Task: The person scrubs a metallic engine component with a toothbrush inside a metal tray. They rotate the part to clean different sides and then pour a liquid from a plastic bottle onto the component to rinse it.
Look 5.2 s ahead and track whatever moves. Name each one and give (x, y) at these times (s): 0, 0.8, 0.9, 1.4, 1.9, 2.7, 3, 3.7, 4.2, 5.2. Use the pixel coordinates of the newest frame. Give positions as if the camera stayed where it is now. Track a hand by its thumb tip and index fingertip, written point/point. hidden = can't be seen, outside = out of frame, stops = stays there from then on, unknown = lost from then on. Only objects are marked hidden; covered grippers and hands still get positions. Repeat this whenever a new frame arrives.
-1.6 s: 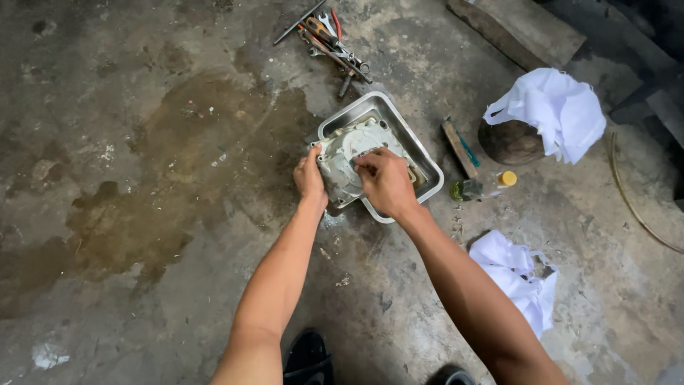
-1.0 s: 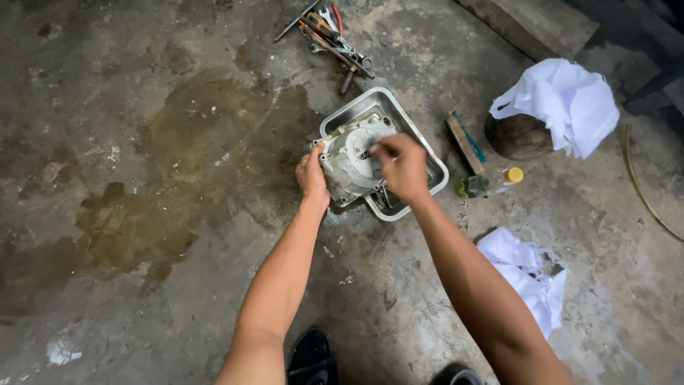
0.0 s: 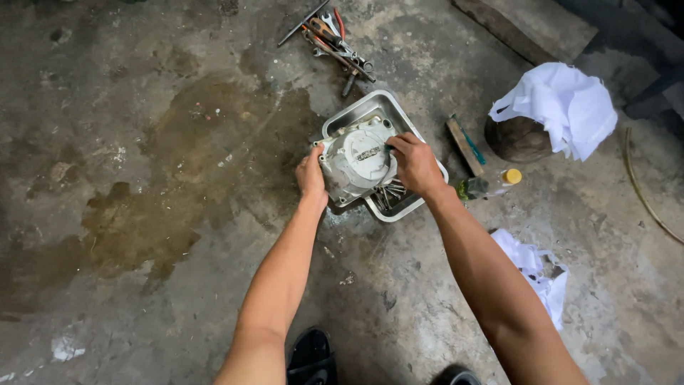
silver metal engine cover: (358, 159) (363, 158) (363, 155) (379, 147) (372, 149) (365, 153) (365, 154) (356, 154) (357, 154) (377, 155)
toothbrush: (389, 149) (412, 168) (415, 169) (417, 169) (417, 169) (417, 169) (417, 169) hidden hidden hidden
clear plastic bottle with yellow cap: (487, 184) (487, 184) (487, 184) (487, 184) (481, 189) (477, 180) (484, 144) (455, 150) (469, 179) (476, 202)
left hand: (326, 146)/(328, 158) (324, 141)/(327, 154) (326, 134)/(328, 149) (375, 120)/(336, 114) (358, 121)/(328, 121) (358, 134)/(319, 129) (356, 129)/(323, 130) (336, 133)/(311, 136) (321, 131)/(311, 133) (355, 134)/(341, 123)
right hand: (392, 150)/(385, 144) (417, 167)/(415, 160) (421, 186)/(420, 178) (464, 197)/(459, 194) (486, 184)/(467, 197) (485, 170)/(470, 170) (506, 119)/(478, 138) (419, 121)/(456, 96) (418, 128)/(462, 113) (418, 137)/(467, 123)

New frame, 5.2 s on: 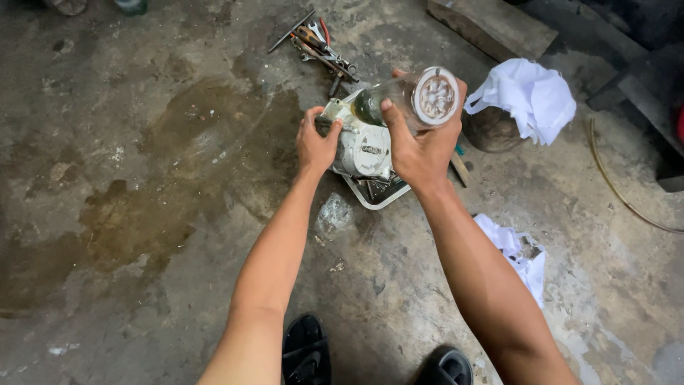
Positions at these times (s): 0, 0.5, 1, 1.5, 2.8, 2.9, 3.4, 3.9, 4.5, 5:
silver metal engine cover: (359, 141) (358, 142) (359, 142) (362, 145) (359, 146) (358, 147) (357, 144) (356, 143) (355, 143) (345, 143)
clear plastic bottle with yellow cap: (406, 101) (405, 98) (416, 95) (445, 83) (477, 77) (480, 77) (483, 78) (477, 82) stops
left hand: (338, 122)/(325, 112) (341, 123)/(326, 109) (331, 124)/(327, 111) (338, 126)/(325, 103) (333, 128)/(315, 116) (332, 127)/(313, 116) (328, 125)/(310, 117) (327, 123)/(307, 118) (325, 122)/(305, 119) (312, 122)/(301, 133)
right hand: (384, 99)/(423, 83) (384, 96)/(420, 82) (395, 89)/(433, 75) (421, 76)/(466, 61) (460, 72)/(500, 65) (462, 71)/(501, 64) (469, 73)/(507, 65) (463, 75)/(501, 64) stops

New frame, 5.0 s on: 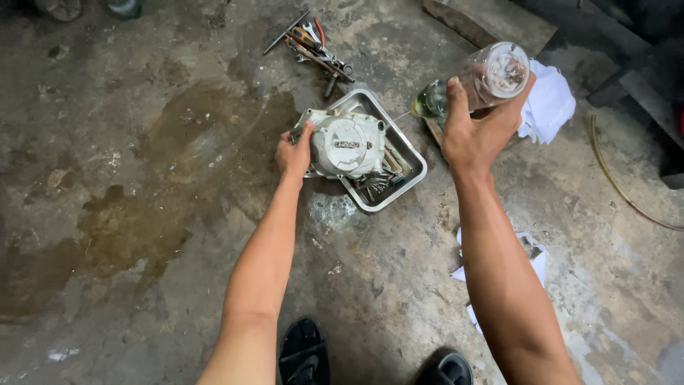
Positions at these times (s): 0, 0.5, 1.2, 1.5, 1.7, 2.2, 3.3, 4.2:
silver metal engine cover: (343, 143) (339, 146) (341, 147) (344, 145) (344, 144) (344, 144) (351, 141) (359, 137)
clear plastic bottle with yellow cap: (472, 84) (475, 85) (479, 85) (475, 84) (474, 85) (481, 83) (434, 106) (403, 114)
left hand: (309, 123)/(299, 134) (299, 125)/(290, 147) (295, 131)/(299, 155) (306, 126)/(301, 149) (306, 124)/(293, 146) (307, 123)/(293, 145) (335, 127)/(293, 124) (340, 135)/(330, 117)
right hand: (458, 77)/(496, 67) (459, 80)/(515, 59) (464, 81)/(528, 58) (458, 77)/(503, 58) (459, 82)/(498, 60) (463, 75)/(517, 53) (406, 112)/(426, 83) (378, 121)/(410, 110)

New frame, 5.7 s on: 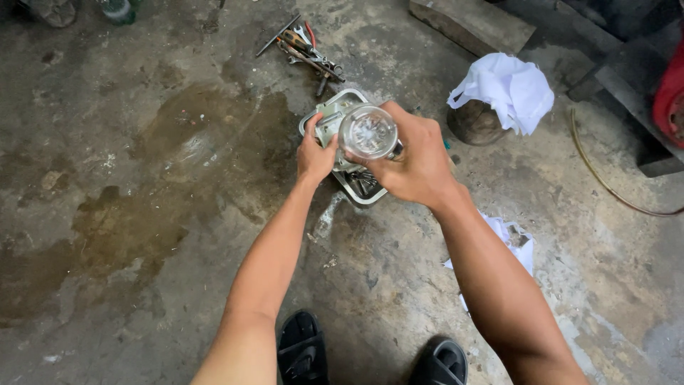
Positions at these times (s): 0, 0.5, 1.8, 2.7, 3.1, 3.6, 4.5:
silver metal engine cover: (340, 130) (341, 119) (332, 116) (333, 114) (334, 116) (336, 122) (330, 132)
clear plastic bottle with yellow cap: (367, 134) (391, 119) (417, 102) (411, 105) (423, 99) (423, 99) (427, 106)
left hand: (338, 136)/(322, 112) (324, 116)/(305, 109) (300, 118)/(287, 114) (300, 116)/(287, 113) (300, 117)/(286, 114) (315, 102)/(289, 124) (312, 104)/(284, 144)
right hand: (346, 151)/(370, 134) (368, 129)/(393, 112) (389, 105)/(420, 94) (381, 110)/(411, 98) (397, 101)/(426, 90) (402, 103)/(428, 94) (407, 111)/(432, 97)

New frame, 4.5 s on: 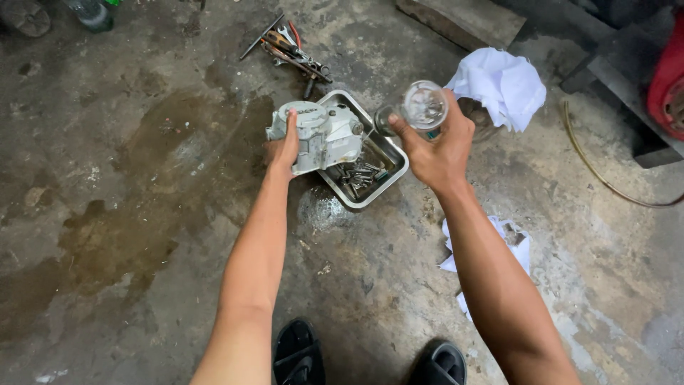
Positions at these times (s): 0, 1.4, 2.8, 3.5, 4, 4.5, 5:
silver metal engine cover: (317, 136) (329, 142) (321, 145) (325, 146) (325, 147) (319, 139) (303, 125)
clear plastic bottle with yellow cap: (413, 110) (430, 99) (414, 91) (411, 91) (421, 97) (440, 99) (441, 103)
left hand: (296, 109)/(270, 150) (324, 154)/(288, 126) (309, 187)/(285, 140) (310, 189)/(289, 144) (311, 190)/(289, 144) (311, 179)/(281, 137) (296, 138)/(258, 125)
right hand: (392, 116)/(417, 101) (413, 96)/(438, 83) (391, 91)/(424, 67) (391, 93)/(418, 72) (403, 95)/(440, 71) (444, 92)/(461, 84) (442, 96)/(460, 92)

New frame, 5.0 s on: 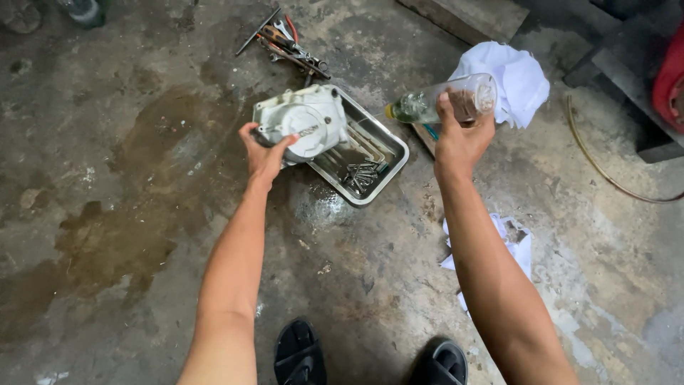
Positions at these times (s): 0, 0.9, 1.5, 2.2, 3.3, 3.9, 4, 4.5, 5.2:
silver metal engine cover: (302, 124) (312, 127) (319, 132) (319, 132) (318, 134) (316, 137) (318, 136) (321, 125) (328, 117)
clear plastic bottle with yellow cap: (444, 102) (438, 88) (444, 88) (447, 90) (450, 83) (456, 82) (448, 85) (436, 97) (437, 190)
left hand: (295, 138)/(256, 124) (261, 143)/(293, 144) (266, 145)/(301, 154) (267, 145)/(300, 148) (263, 147)/(298, 149) (260, 148)/(299, 149) (261, 147)/(299, 146) (263, 141)/(298, 149) (274, 134)/(309, 145)
right hand: (445, 94)/(463, 91) (441, 85)/(453, 78) (438, 83)/(456, 75) (440, 84)/(458, 76) (445, 79)/(465, 70) (445, 78)/(481, 66) (444, 81)/(466, 73) (467, 79)/(467, 93) (442, 178)/(434, 192)

